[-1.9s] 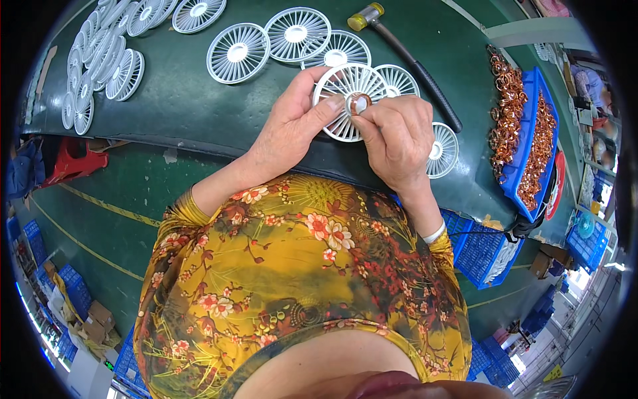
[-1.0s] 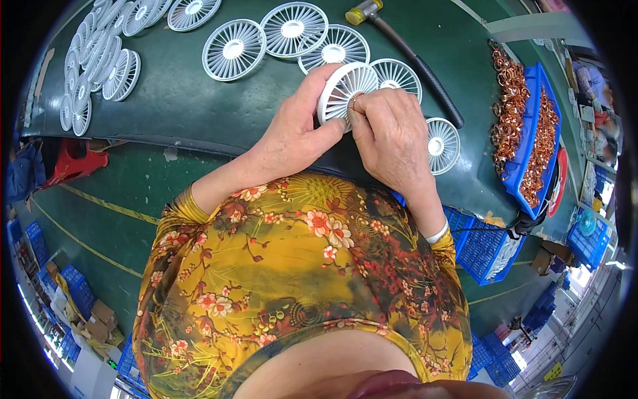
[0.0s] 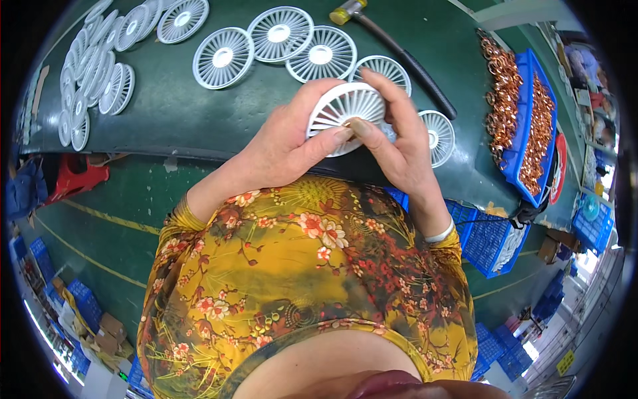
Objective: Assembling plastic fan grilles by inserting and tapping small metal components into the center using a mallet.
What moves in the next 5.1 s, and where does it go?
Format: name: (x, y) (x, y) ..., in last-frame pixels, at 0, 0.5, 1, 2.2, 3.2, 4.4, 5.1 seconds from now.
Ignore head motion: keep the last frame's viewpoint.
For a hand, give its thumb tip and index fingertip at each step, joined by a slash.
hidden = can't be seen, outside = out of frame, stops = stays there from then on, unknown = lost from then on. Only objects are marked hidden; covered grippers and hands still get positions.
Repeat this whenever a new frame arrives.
mallet with yellow head and black handle: (397, 50) (397, 50) (397, 50) (397, 50) (397, 50) (462, 67) (444, 176)
white round fan grille: (346, 119) (334, 108) (175, 68) stops
white round fan grille: (182, 19) (182, 19) (182, 19) (349, 70) (348, 99) (150, 61) (150, 61)
small copper ring: hidden hidden hidden (374, 83) (357, 113) hidden hidden
left hand: (343, 135)/(344, 88) (311, 122)/(312, 80) (192, 69)/(177, 53) (318, 42)/(339, 49) (351, 107)/(353, 63) (318, 70)/(325, 38) (409, 161)/(451, 102)
right hand: (355, 125)/(362, 78) (368, 105)/(375, 74) (474, 86)/(476, 92) (361, 96)/(382, 94) (360, 105)/(362, 60) (465, 99)/(471, 93) (449, 218)/(456, 201)

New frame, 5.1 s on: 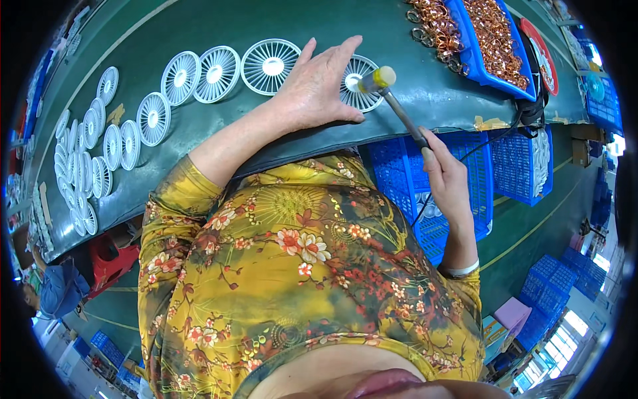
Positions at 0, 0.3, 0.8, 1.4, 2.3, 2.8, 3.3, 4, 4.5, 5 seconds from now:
mallet with yellow head and black handle: (401, 113) (388, 104) (387, 92) (331, 84) (319, 82) (296, 94) (296, 63) (254, 130) (239, 106) (227, 119)
white round fan grille: (357, 84) (359, 84) (374, 58) (373, 52) stops
white round fan grille: (272, 67) (272, 67) (287, 71) (297, 74) (310, 39) stops
white round fan grille: (215, 74) (215, 74) (215, 74) (215, 74) (259, 78) (253, 78) (259, 41) stops
white round fan grille: (180, 78) (180, 78) (180, 78) (180, 78) (180, 78) (180, 78) (219, 86) (217, 24) stops
white round fan grille: (153, 119) (153, 119) (153, 119) (153, 119) (153, 119) (153, 119) (153, 119) (157, 122) (202, 108) (199, 111)
left hand: (357, 117)/(358, 39) (359, 115)/(353, 30) (299, 97)/(281, 20) (316, 100)/(285, 20) (275, 102)/(247, 36) (219, 95)/(181, 42) (238, 109)/(201, 47) (175, 131)/(134, 81) (221, 128)/(163, 76) (168, 141)/(142, 133)
right hand: (431, 154)/(431, 132) (421, 141)/(419, 118) (420, 136)/(417, 113) (379, 116)/(375, 92) (364, 112)/(357, 88) (342, 115)/(331, 94) (332, 96)/(323, 74) (303, 123)/(294, 106) (290, 112)/(277, 94) (272, 119)/(264, 105)

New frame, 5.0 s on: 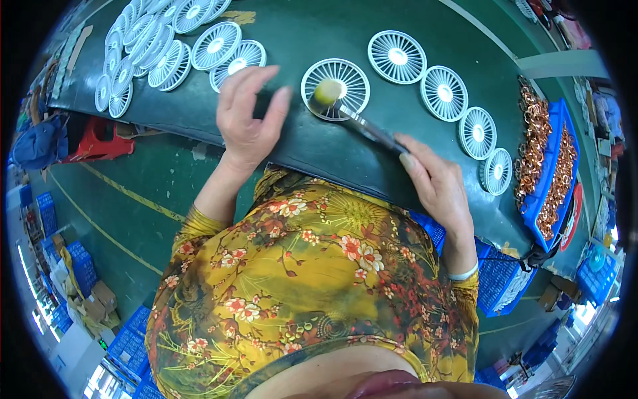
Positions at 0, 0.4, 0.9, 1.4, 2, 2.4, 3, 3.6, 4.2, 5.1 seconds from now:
mallet with yellow head and black handle: (364, 124) (383, 100) (357, 108) (344, 122) (382, 65) (330, 90) (476, 167) outside (431, 66) (464, 82)
white round fan grille: (496, 172) (496, 172) (496, 172) (496, 172) (496, 172) (496, 172) (508, 175) (487, 3) hidden hidden
white round fan grille: (477, 133) (477, 133) (477, 133) (477, 133) (477, 133) (477, 133) (477, 133) outside hidden hidden
white round fan grille: (444, 94) (444, 94) (444, 94) (444, 94) (444, 94) (444, 94) (444, 94) outside hidden hidden
white round fan grille: (335, 90) (366, 49) (395, 30) (395, 30) (395, 30) (395, 30) (395, 30) hidden hidden hidden
white round fan grille: (237, 66) (268, 85) (298, 94) (300, 93) (339, 42) (339, 42) (339, 42) hidden hidden hidden
white round fan grille: (216, 46) (216, 46) (216, 46) (216, 46) (276, 77) (286, 79) (351, 90) outside hidden hidden
white round fan grille: outside outside outside outside outside outside outside outside outside (378, 37)
left hand: (290, 92)/(274, 65) (291, 108)/(267, 90) (320, 119)/(277, 56) (248, 78)/(219, 58) (299, 97)/(247, 38) (304, 101)/(248, 43) (344, 129)/(368, 80) outside outside (366, 42)/(362, 31)
right hand: (402, 157)/(400, 138) (416, 136)/(415, 121) (401, 143)/(399, 120) (386, 146)/(379, 128) (416, 119)/(407, 92) (370, 118)/(368, 98) (469, 185)/(484, 195) (457, 4)/(472, 12) (465, 83)/(470, 90) (503, 104)/(506, 103)

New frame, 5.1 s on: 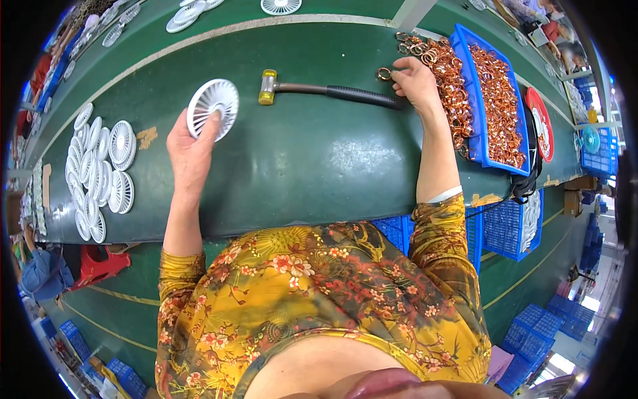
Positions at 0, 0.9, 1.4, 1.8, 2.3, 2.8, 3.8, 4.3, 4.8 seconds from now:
white round fan grille: (212, 110) (273, 88) (281, 95) (289, 102) (306, 116) (285, 123) stops
white round fan grille: (121, 144) (121, 144) (121, 144) (121, 144) (121, 144) (121, 144) (273, 100) (275, 102) (281, 122)
small copper ring: (384, 74) (301, 95) (292, 105) (303, 112) hidden hidden hidden hidden hidden
small copper ring: hidden hidden hidden hidden hidden hidden (284, 103) (279, 103) (285, 127)
left hand: (217, 114)/(213, 105) (276, 87)/(285, 80) (279, 100)/(286, 82) (295, 107)/(295, 89) (319, 153)/(330, 125) (167, 95)/(147, 85) (259, 92)/(271, 90) (271, 108)/(267, 88) (277, 119)/(274, 94)
right hand: (391, 70)/(394, 67) (302, 107)/(305, 99) (295, 114)/(294, 92) (301, 121)/(295, 94) (398, 60)/(407, 65) (407, 63)/(417, 68) (289, 117)/(291, 109) (286, 114)/(284, 96) (291, 123)/(278, 112)

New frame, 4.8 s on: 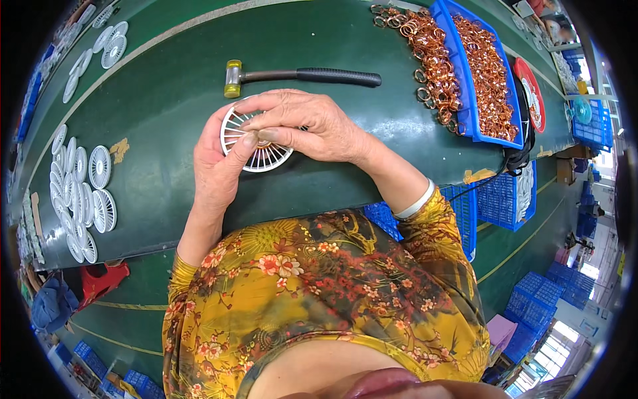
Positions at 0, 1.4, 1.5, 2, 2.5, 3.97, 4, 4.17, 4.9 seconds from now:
white round fan grille: (256, 137) (228, 137) stops
white round fan grille: (102, 210) (122, 188) (124, 192) (177, 151) (226, 141) (189, 154) stops
small copper ring: hidden (302, 67) (296, 67) (257, 112) (243, 131) hidden hidden hidden hidden
small copper ring: hidden hidden hidden hidden hidden hidden hidden (411, 52) (391, 54)
left hand: (251, 134)/(243, 103) (133, 179)/(116, 182) (133, 179)/(108, 182) (151, 145)/(166, 148) (221, 134)/(215, 116) (170, 167)/(150, 156) (156, 170)/(137, 162) (114, 192)/(96, 199) (113, 196)/(91, 214)
right hand: (267, 136)/(250, 126) (298, 78)/(304, 73) (293, 81)/(295, 72) (263, 126)/(260, 117) (250, 147)/(247, 135) (412, 60)/(419, 62) (411, 60)/(419, 62) (407, 58)/(417, 62) (387, 57)/(396, 59)

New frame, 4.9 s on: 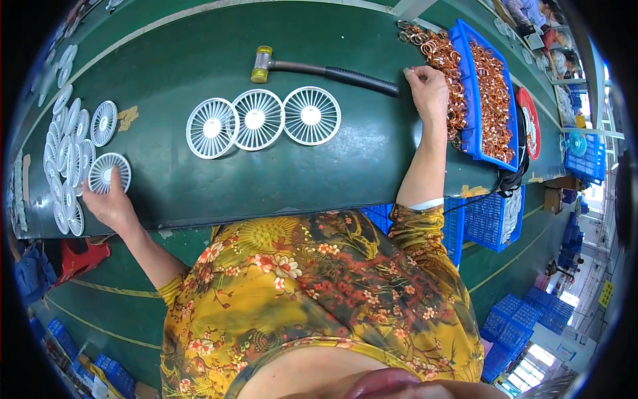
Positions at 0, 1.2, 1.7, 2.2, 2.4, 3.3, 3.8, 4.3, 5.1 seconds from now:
white round fan grille: (109, 175) (205, 123) (247, 131) (254, 150) (267, 175) (172, 134) stops
white round fan grille: (104, 123) (104, 123) (104, 123) (104, 123) (104, 123) (104, 123) (106, 114) (177, 95) (267, 103)
small copper ring: (410, 70) (322, 80) (258, 120) hidden hidden hidden hidden hidden hidden
small copper ring: hidden hidden hidden hidden hidden hidden hidden (329, 67) (276, 106)
left hand: (114, 163)/(87, 179) (189, 114)/(197, 112) (239, 119)/(238, 108) (241, 129)/(251, 113) (253, 155)/(260, 126) (193, 138)/(175, 119) (116, 114)/(100, 111) (157, 99)/(169, 94) (263, 118)/(251, 108)
right hand: (406, 72)/(414, 75) (322, 93)/(329, 89) (260, 131)/(267, 128) (256, 151)/(254, 125) (263, 188)/(254, 163) (398, 40)/(404, 42) (395, 51)/(403, 56) (325, 84)/(332, 76) (279, 120)/(280, 111)

